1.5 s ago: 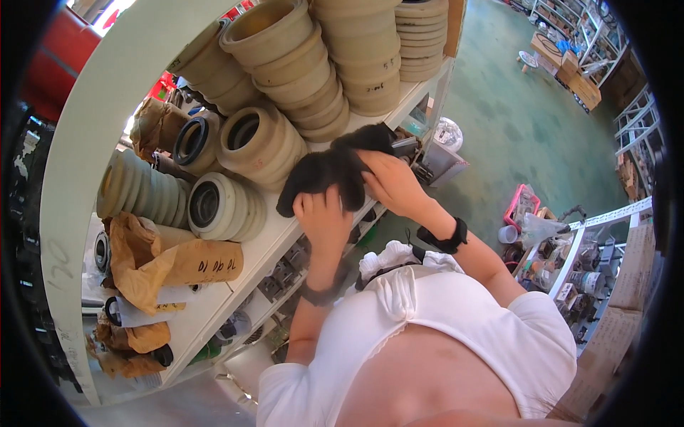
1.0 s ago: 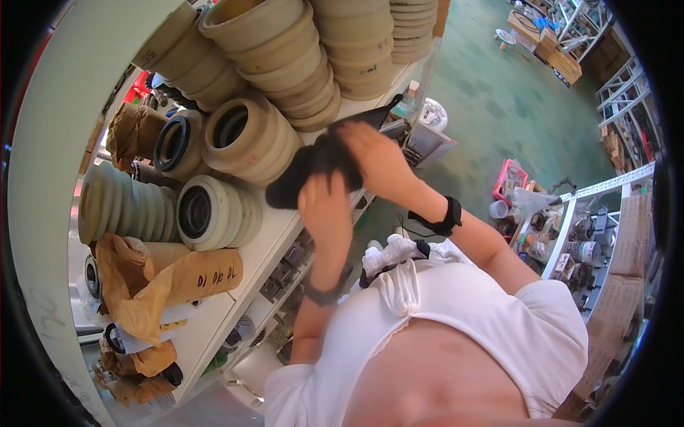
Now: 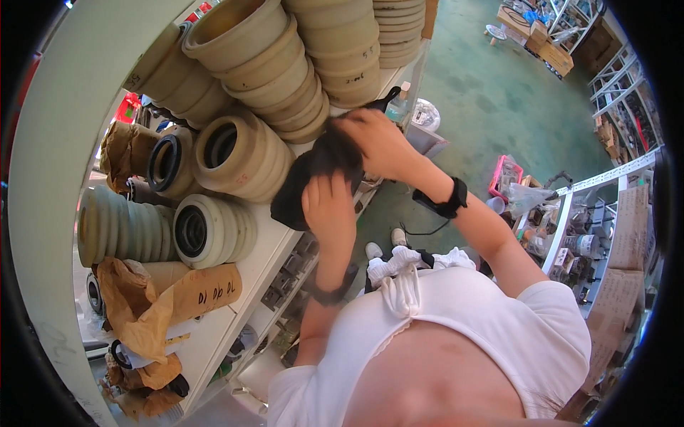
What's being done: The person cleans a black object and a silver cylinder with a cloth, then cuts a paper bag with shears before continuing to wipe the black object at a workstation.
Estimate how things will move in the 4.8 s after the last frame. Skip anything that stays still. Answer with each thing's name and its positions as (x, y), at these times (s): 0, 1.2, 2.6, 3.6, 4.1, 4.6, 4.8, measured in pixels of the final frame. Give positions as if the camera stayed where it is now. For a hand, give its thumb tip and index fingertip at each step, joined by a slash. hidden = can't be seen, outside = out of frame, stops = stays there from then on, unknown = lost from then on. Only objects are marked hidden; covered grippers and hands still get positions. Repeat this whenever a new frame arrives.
black cloth: (326, 162) (316, 153) (360, 122) (354, 128) (339, 153) (367, 108) (386, 119)
left hand: (345, 186)/(334, 174) (334, 180)/(322, 167) (371, 150)/(367, 130) (360, 158)/(359, 137) (342, 173)/(340, 157) (371, 128)/(372, 110) (396, 138)/(397, 121)
right hand: (357, 153)/(336, 124) (340, 147)/(332, 116) (382, 117)/(370, 91) (388, 123)/(372, 95) (375, 148)/(357, 129) (398, 114)/(386, 99) (400, 118)/(391, 103)

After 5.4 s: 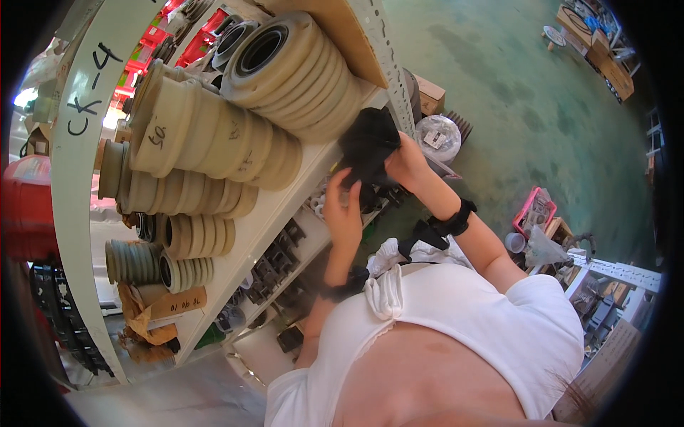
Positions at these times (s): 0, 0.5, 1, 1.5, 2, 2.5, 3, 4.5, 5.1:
black cloth: (369, 142) (343, 136) (348, 130) (350, 148) (293, 208) (355, 144) (293, 201) (276, 212) (239, 257)
left hand: (357, 186)/(346, 172) (347, 166)/(330, 150) (343, 154)/(332, 135) (331, 184)/(332, 168) (297, 226)/(293, 210) (352, 157)/(347, 139) (292, 223)/(282, 210) (284, 243)/(274, 230) (251, 274)/(236, 263)
right hand: (386, 131)/(367, 127) (380, 114)/(361, 114) (384, 115)/(365, 113) (390, 125)/(379, 121) (347, 209)/(332, 203) (382, 187)/(382, 182) (318, 217)/(307, 196) (297, 226)/(285, 211) (252, 269)/(237, 242)

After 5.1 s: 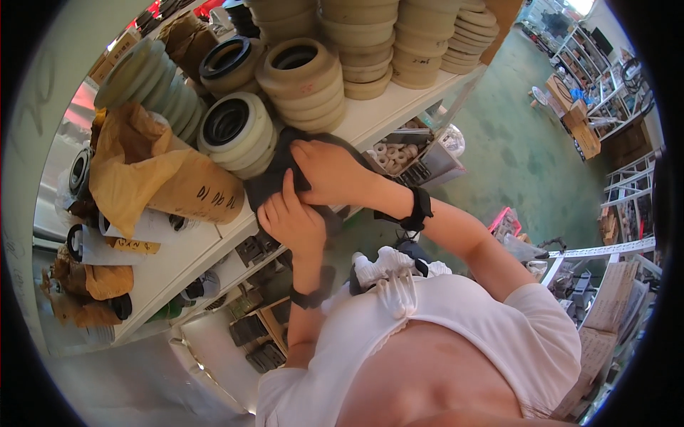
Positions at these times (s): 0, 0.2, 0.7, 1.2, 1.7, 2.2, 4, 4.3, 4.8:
black cloth: (291, 169) (287, 164) (284, 168) (282, 165) (281, 164) (304, 173) (283, 160) (283, 165) (372, 114)
left hand: (297, 195)/(289, 172) (294, 195)/(287, 173) (290, 200)/(284, 175) (292, 199)/(286, 171) (293, 202)/(281, 166) (304, 200)/(295, 180) (296, 190)/(284, 173) (291, 193)/(283, 182) (378, 141)/(377, 125)
right hand: (300, 189)/(295, 149) (300, 192)/(295, 149) (294, 194)/(295, 152) (296, 188)/(295, 146) (296, 192)/(291, 147) (322, 188)/(326, 154) (295, 170)/(294, 139) (296, 186)/(297, 154) (385, 125)/(386, 102)

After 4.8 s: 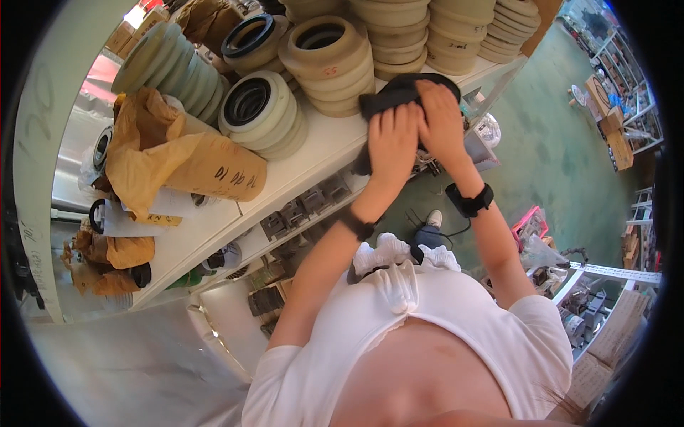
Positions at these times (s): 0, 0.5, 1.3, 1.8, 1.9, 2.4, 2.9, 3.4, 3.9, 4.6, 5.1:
black cloth: (404, 96) (384, 112) (288, 178) (200, 244) (197, 241) (252, 212) (319, 166) (393, 200) (501, 173) (541, 179) (525, 169)
left hand: (409, 125)/(408, 108) (378, 146)/(377, 125) (276, 203)/(277, 201) (190, 252)/(184, 249) (186, 253)/(183, 251) (237, 231)/(234, 223) (307, 196)/(303, 182) (398, 212)/(401, 202) (438, 149)/(441, 137) (403, 146)/(403, 139) (386, 116)/(388, 101)
right hand: (417, 109)/(419, 85) (387, 136)/(398, 106) (299, 205)/(289, 183) (237, 251)/(209, 240) (234, 251)/(208, 241) (287, 218)/(267, 206) (343, 185)/(335, 161) (399, 202)/(398, 191) (510, 190)/(515, 164) (555, 184)/(553, 170) (539, 175)/(537, 157)

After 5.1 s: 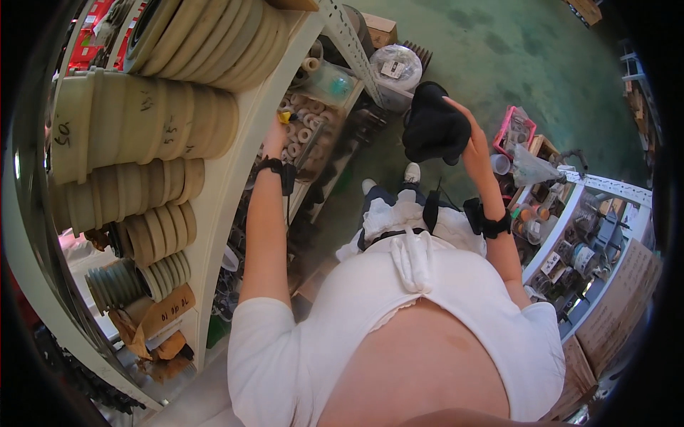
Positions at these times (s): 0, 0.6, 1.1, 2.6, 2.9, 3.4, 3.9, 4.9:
black cloth: (435, 126) (424, 134) (392, 144) (322, 219) (325, 215) (335, 196) (321, 218) (329, 211)
yellow and black utility knife: (284, 116) (296, 136) (280, 222) (234, 313) (217, 326) (184, 370) (161, 370) (162, 366)
left hand: (283, 128)/(277, 112) (292, 144)/(289, 127) (275, 207)/(284, 187) (257, 265)/(266, 255) (241, 266)/(263, 261) (215, 307)/(235, 292) (169, 320)/(182, 298) (178, 317)/(167, 330)
right hand: (459, 125)/(448, 101) (445, 131)/(429, 112) (411, 136)/(390, 122) (338, 207)/(316, 198) (342, 200)/(318, 193) (353, 183)/(328, 174) (335, 200)/(312, 195) (344, 198)/(320, 193)

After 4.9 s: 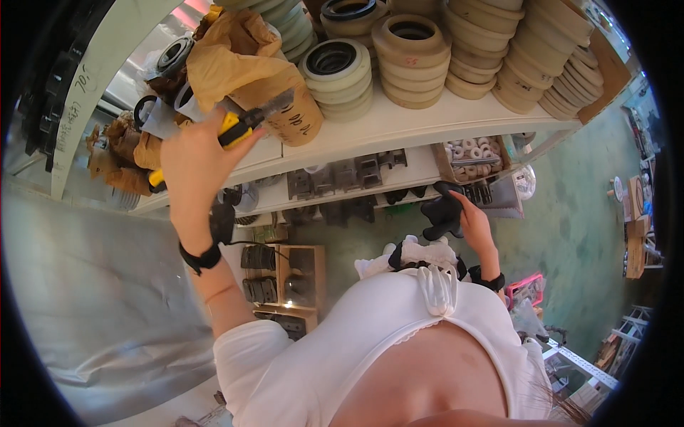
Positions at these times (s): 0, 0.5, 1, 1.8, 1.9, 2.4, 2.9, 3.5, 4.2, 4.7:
black cloth: (442, 211) (436, 213) (437, 213) (438, 214) (438, 214) (438, 214) (437, 216) (458, 203) (536, 221) (522, 128)
yellow and black utility knife: (229, 130) (246, 114) (243, 111) (250, 131) (250, 126) (229, 93) (255, 149) (410, 183) (456, 142) (494, 141)
left hand: (263, 131)/(221, 128) (277, 123)/(259, 124) (260, 108)/(263, 122) (267, 131)/(265, 142) (266, 125)/(263, 138) (246, 88)/(245, 116) (274, 143)/(270, 153) (406, 191)/(400, 176) (462, 167)/(466, 149) (507, 189)/(502, 165)

